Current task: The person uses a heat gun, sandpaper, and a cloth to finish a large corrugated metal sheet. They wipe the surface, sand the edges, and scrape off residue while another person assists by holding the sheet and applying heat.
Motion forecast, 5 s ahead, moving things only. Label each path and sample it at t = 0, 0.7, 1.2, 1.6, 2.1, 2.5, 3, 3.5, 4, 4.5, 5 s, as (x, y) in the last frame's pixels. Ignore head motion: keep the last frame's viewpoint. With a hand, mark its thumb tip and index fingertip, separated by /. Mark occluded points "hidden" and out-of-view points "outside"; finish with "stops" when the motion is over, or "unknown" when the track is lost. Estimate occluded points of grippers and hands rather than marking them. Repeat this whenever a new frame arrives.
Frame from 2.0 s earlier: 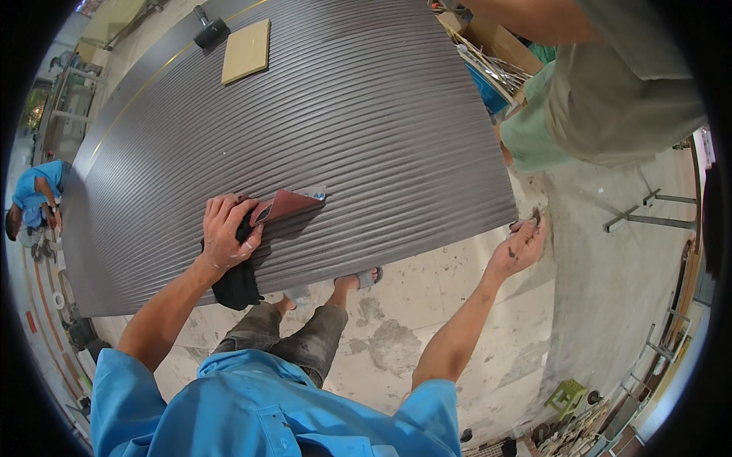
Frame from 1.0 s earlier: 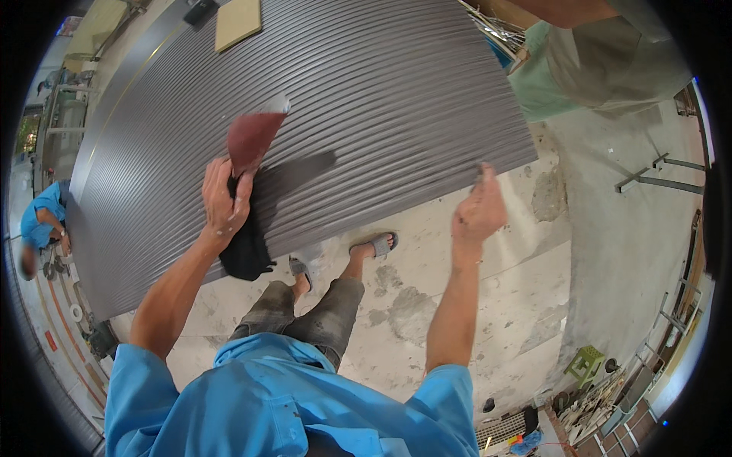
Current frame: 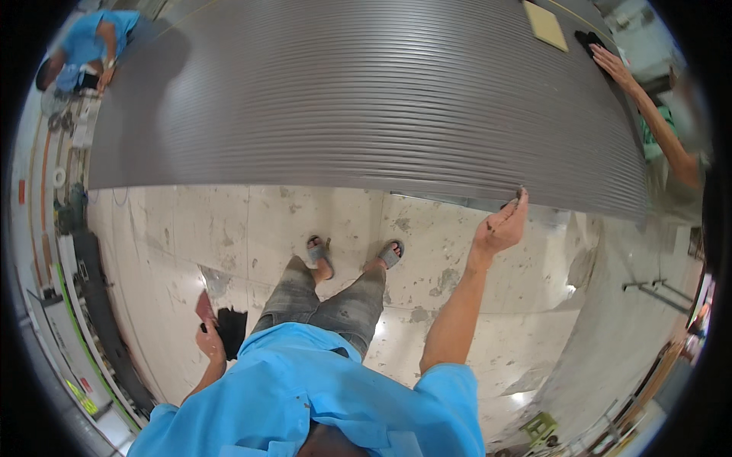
black cloth: (231, 329) (178, 333) (170, 314) (159, 312) (122, 285) (108, 263) (102, 241) (96, 236) (98, 235) (90, 223) (86, 222)
folded red sandpaper: (205, 307) (155, 307) (158, 289) (144, 298) (113, 271) (101, 252) (99, 228) (94, 222) (97, 221) (91, 210) (88, 210)
small metal scraper blade: (508, 203) (284, 187) (185, 187) (190, 188) (119, 191) (109, 192) (98, 193) (98, 197) hidden hidden hidden
left hand: (207, 317)/(212, 324) (157, 317)/(161, 321) (157, 304)/(160, 308) (145, 305)/(148, 310) (114, 278)/(117, 283) (101, 258)/(104, 263) (98, 235)/(99, 240) (93, 227)/(94, 232) (95, 226)/(95, 231) (88, 219)/(91, 220) (84, 221)/(89, 217)
right hand: (512, 204)/(521, 192) (345, 197)/(364, 184) (190, 195)/(185, 178) (191, 198)/(190, 182) (120, 195)/(118, 186) (100, 200)/(97, 190) (97, 193)/(98, 187) (99, 203)/(98, 194) (94, 203)/(92, 193) (93, 211)/(95, 208) (86, 207)/(88, 208)

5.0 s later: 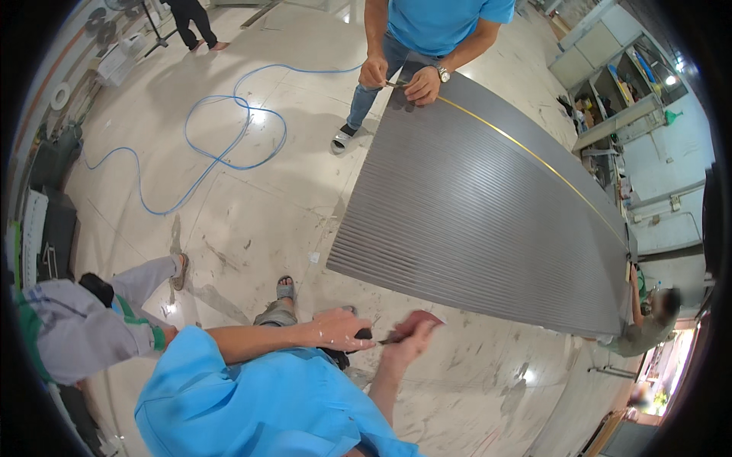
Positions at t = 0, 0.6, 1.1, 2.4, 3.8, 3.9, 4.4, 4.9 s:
black cloth: (361, 336) (384, 249) (376, 205) (381, 203) (359, 253) (354, 246) (440, 254) (540, 298)
folded red sandpaper: (416, 323) (474, 335) (481, 281) (465, 257) (469, 273) (476, 283) (483, 353) (515, 390)
left hand: (371, 337)/(364, 325) (386, 270)/(395, 251) (403, 186)/(413, 172) (403, 200)/(418, 180) (342, 272)/(368, 265) (337, 266)/(361, 257) (433, 272)/(449, 262) (532, 309)/(546, 308)
right hand: (430, 321)/(421, 320) (492, 334)/(485, 328) (500, 277)/(486, 271) (484, 249)/(471, 248) (485, 271)/(474, 265) (492, 283)/(482, 276) (496, 357)/(492, 348) (524, 396)/(523, 387)

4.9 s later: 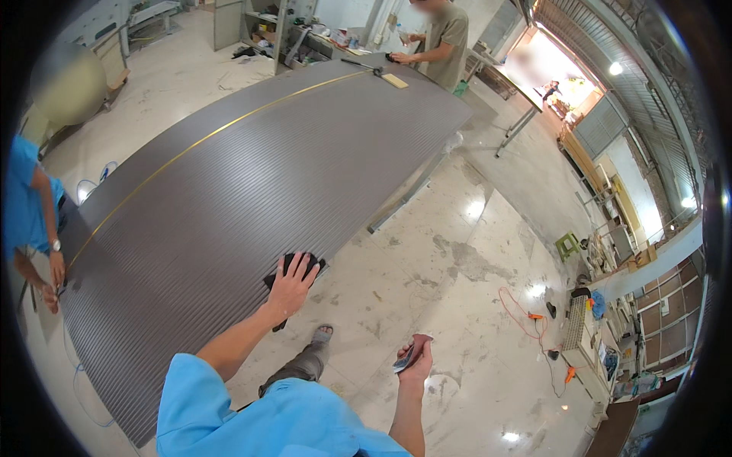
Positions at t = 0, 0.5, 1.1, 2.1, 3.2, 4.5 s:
black cloth: (294, 270) (394, 174) (445, 125) (455, 111) (432, 83) (422, 80)
folded red sandpaper: (413, 351) (463, 281) (506, 189) (492, 140) (453, 90) (417, 81)
left hand: (303, 287)/(315, 266) (398, 186)/(408, 171) (450, 135)/(455, 125) (464, 118)/(460, 112) (437, 86)/(435, 81) (423, 83)/(417, 77)
right hand: (431, 340)/(418, 337) (479, 274)/(467, 271) (515, 184)/(505, 183) (492, 133)/(490, 140) (451, 85)/(450, 89) (385, 52)/(382, 49)

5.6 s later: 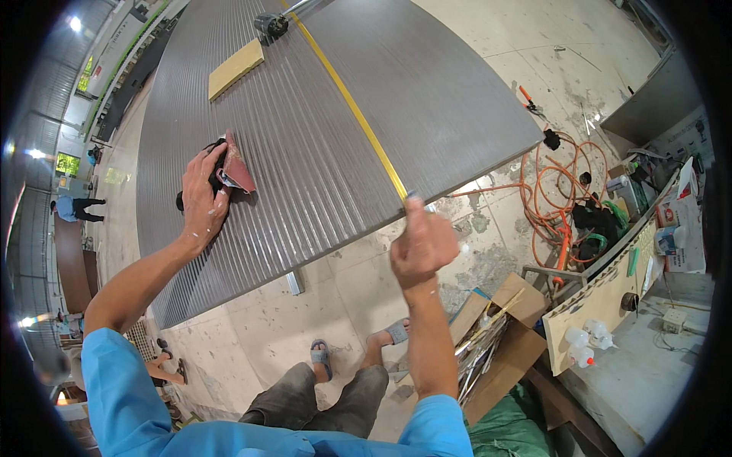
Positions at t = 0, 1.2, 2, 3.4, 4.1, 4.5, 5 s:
black cloth: (213, 169) (219, 172) (220, 171) (195, 181) stops
small metal scraper blade: hidden hidden (362, 235) (340, 318) (340, 291) (393, 210) (375, 209)
left hand: (223, 187)/(220, 147) (231, 181)/(226, 145) (235, 181)/(227, 145) (248, 282)/(255, 248) (245, 283)/(262, 248) (232, 292)/(258, 275) (230, 292)/(255, 276)
right hand: (411, 216)/(409, 194) (339, 266)/(320, 256) (363, 250)/(360, 227) (335, 324)/(337, 320) (334, 299)/(337, 292) (385, 229)/(389, 217) (372, 228)/(374, 225)

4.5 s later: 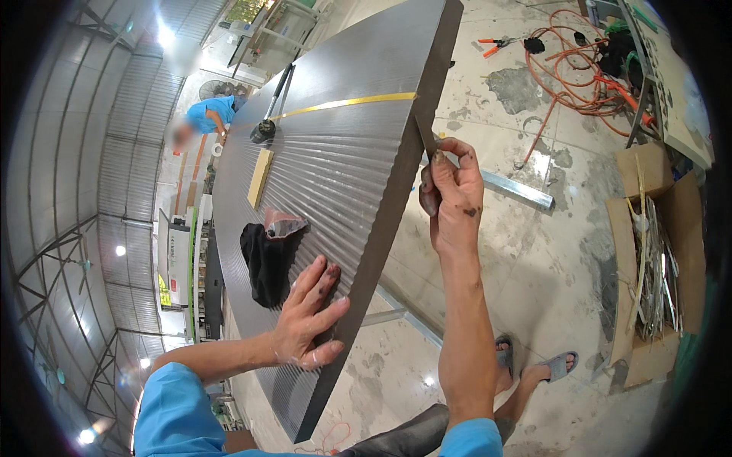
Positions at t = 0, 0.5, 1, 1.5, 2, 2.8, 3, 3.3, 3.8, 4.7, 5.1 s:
small metal scraper blade: (427, 137) (408, 145) (405, 160) (414, 130) (409, 153) (412, 130) (409, 137) (403, 152) (378, 258) (388, 240) (426, 117)
right hand: (435, 157)/(435, 152) (420, 160)/(426, 165) (418, 176)/(426, 188) (425, 146)/(430, 151) (420, 170)/(429, 185) (423, 145)/(429, 146) (420, 156)/(425, 163) (414, 168)/(419, 177) (395, 255)/(400, 247) (399, 237)/(380, 220) (430, 127)/(421, 105)

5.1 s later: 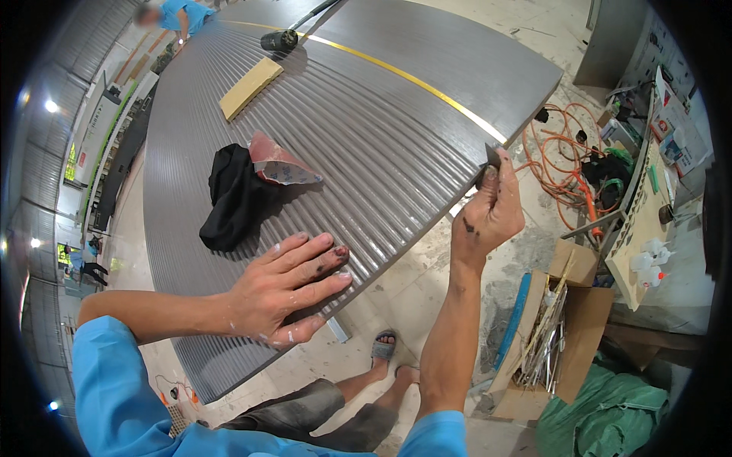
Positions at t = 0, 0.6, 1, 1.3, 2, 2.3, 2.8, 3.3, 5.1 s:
black cloth: (232, 197) (232, 197) (232, 197) (232, 197) (232, 197) (232, 197) (232, 197) (232, 197) (530, 145)
small metal scraper blade: (492, 158) (434, 236) (436, 228) (438, 223) hidden hidden hidden hidden (435, 371)
left hand: (314, 321)/(346, 278) (314, 316)/(343, 279) (317, 316)/(348, 279) (314, 314)/(347, 278) (311, 301)/(337, 257) (305, 296)/(328, 252) (292, 282)/(319, 241) (315, 288)/(320, 232) (514, 193)/(521, 179)
right hand: (487, 166)/(497, 148) (433, 234)/(444, 221) (407, 254)/(405, 242) (433, 236)/(437, 214) (385, 275)/(377, 261) (394, 274)/(384, 258) (366, 298)/(358, 287) (268, 379)/(255, 375) (429, 380)/(429, 371)

